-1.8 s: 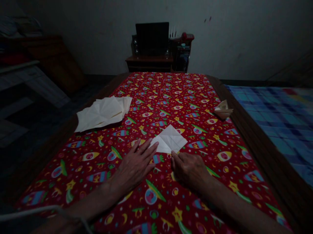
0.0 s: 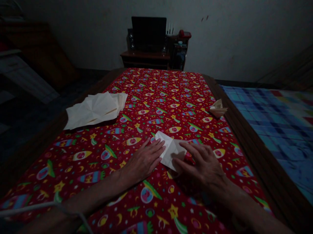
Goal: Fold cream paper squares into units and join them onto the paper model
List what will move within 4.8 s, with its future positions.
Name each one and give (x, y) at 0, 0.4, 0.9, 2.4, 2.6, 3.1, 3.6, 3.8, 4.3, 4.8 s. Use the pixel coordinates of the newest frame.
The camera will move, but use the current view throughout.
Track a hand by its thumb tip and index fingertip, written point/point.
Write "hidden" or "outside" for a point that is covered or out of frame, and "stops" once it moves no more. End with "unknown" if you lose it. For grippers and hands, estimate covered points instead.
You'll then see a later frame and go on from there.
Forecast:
cream paper sheet being folded: (171, 151) (168, 148) (166, 146) (167, 145) (169, 145) (170, 146) (170, 145) (169, 145) (168, 152) (162, 154)
left hand: (160, 159)/(168, 149) (160, 159)/(167, 149) (159, 158)/(168, 148) (160, 173)/(170, 162) (160, 172)/(170, 163) (160, 172)/(170, 162) (168, 167)/(174, 152) (168, 167)/(175, 152) (158, 161)/(168, 157) (157, 149)/(164, 148)
right hand: (182, 165)/(177, 161) (176, 161)/(173, 163) (172, 149)/(174, 153) (176, 150)/(173, 147) (172, 175)/(165, 157) (176, 176)/(174, 156) (181, 166)/(177, 156) (183, 151)/(179, 145) (161, 135)/(158, 134) (177, 149)/(181, 153)

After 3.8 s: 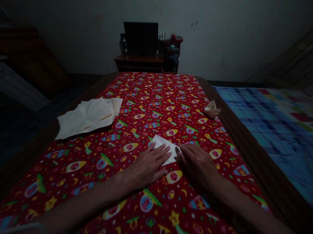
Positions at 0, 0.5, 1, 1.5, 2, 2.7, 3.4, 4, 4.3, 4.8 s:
cream paper sheet being folded: (167, 149) (166, 156) (160, 158) (158, 158) (159, 157) (158, 157) (160, 157) (160, 157) (158, 157) (153, 158)
left hand: (167, 171)/(173, 156) (157, 166)/(167, 161) (155, 153)/(162, 152) (155, 177)/(162, 157) (154, 173)/(159, 162) (150, 155)/(148, 157) (150, 169)/(165, 161) (149, 177)/(158, 161) (136, 172)/(147, 161) (139, 164)/(146, 159)
right hand: (181, 155)/(177, 148) (158, 139)/(156, 138) (175, 152)/(179, 156) (168, 173)/(164, 164) (171, 168)/(166, 167) (171, 158)/(175, 164) (172, 155)/(174, 158) (173, 182)/(167, 162) (177, 178)/(171, 163) (162, 163)/(159, 160)

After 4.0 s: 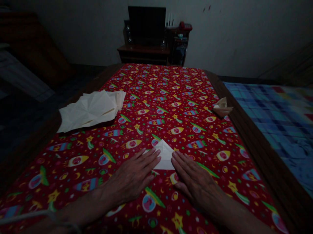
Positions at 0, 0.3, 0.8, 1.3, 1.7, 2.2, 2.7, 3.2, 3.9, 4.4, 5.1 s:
cream paper sheet being folded: (163, 156) (161, 156) (156, 156) (156, 156) (158, 158) (162, 152) (172, 143) (166, 148) (164, 147) (165, 150) (164, 147)
left hand: (152, 176)/(162, 160) (139, 170)/(150, 159) (142, 163)/(150, 157) (147, 157)/(152, 152) (154, 156)/(150, 154) (163, 146)/(161, 154) (168, 160)/(174, 145) (165, 163)/(170, 156) (154, 151)/(151, 157) (153, 164)/(157, 160) (150, 153)/(148, 158)
right hand: (177, 182)/(171, 161) (181, 178)/(176, 163) (166, 162)/(163, 159) (166, 162)/(162, 158) (172, 163)/(167, 161) (160, 175)/(158, 154) (177, 144)/(174, 144) (176, 165)/(172, 153) (179, 148)/(180, 152) (183, 154)/(179, 155) (179, 148)/(181, 152)

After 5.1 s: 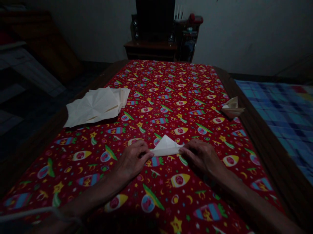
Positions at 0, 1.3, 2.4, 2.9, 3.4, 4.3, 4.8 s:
cream paper sheet being folded: (166, 147) (166, 145) (163, 149) (162, 147) (163, 136) (169, 147) (167, 148)
left hand: (152, 152)/(149, 158) (166, 171)/(175, 158) (141, 165)/(149, 156) (147, 156)/(146, 159) (165, 145)/(163, 147) (158, 144)/(168, 137) (160, 140)/(167, 143)
right hand: (182, 149)/(184, 153) (177, 167)/(169, 151) (177, 160)/(172, 153) (172, 154)/(169, 152) (175, 151)/(169, 150) (181, 145)/(176, 139) (177, 146)/(171, 136)

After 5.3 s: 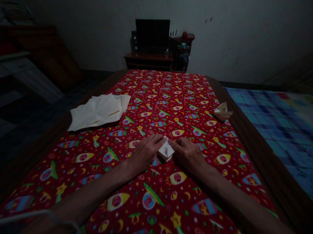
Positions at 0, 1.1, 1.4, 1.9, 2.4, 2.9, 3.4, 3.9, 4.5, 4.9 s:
left hand: (160, 148)/(169, 141) (162, 157)/(167, 154) (163, 159)/(168, 155) (162, 159)/(164, 155) (163, 163)/(169, 152) (164, 158)/(169, 145) (164, 151)/(172, 149) (163, 153)/(170, 150) (166, 164)/(168, 156) (164, 168)/(171, 151)
right hand: (177, 148)/(169, 142) (175, 158)/(167, 151) (173, 153)/(170, 153) (172, 153)/(171, 154) (173, 159)/(167, 154) (174, 152)/(168, 148) (169, 152)/(170, 152) (173, 149)/(171, 149) (174, 160)/(167, 152) (173, 173)/(168, 151)

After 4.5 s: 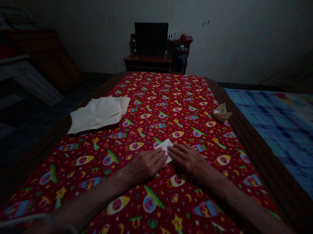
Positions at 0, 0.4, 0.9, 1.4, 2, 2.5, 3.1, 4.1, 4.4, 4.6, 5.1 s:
left hand: (166, 166)/(168, 158) (164, 170)/(171, 153) (166, 158)/(172, 143) (155, 162)/(162, 150) (159, 153)/(162, 152) (158, 144)/(156, 148) (165, 149)/(162, 147) (161, 145)/(157, 144) (163, 158)/(171, 150) (164, 169)/(170, 154) (157, 171)/(163, 153)
right hand: (174, 162)/(167, 154) (174, 175)/(168, 153) (175, 167)/(171, 149) (175, 163)/(170, 152) (175, 155)/(173, 156) (175, 148)/(177, 152) (175, 148)/(177, 153) (174, 149)/(177, 153) (174, 149)/(177, 153) (175, 148)/(177, 152) (174, 176)/(170, 154)

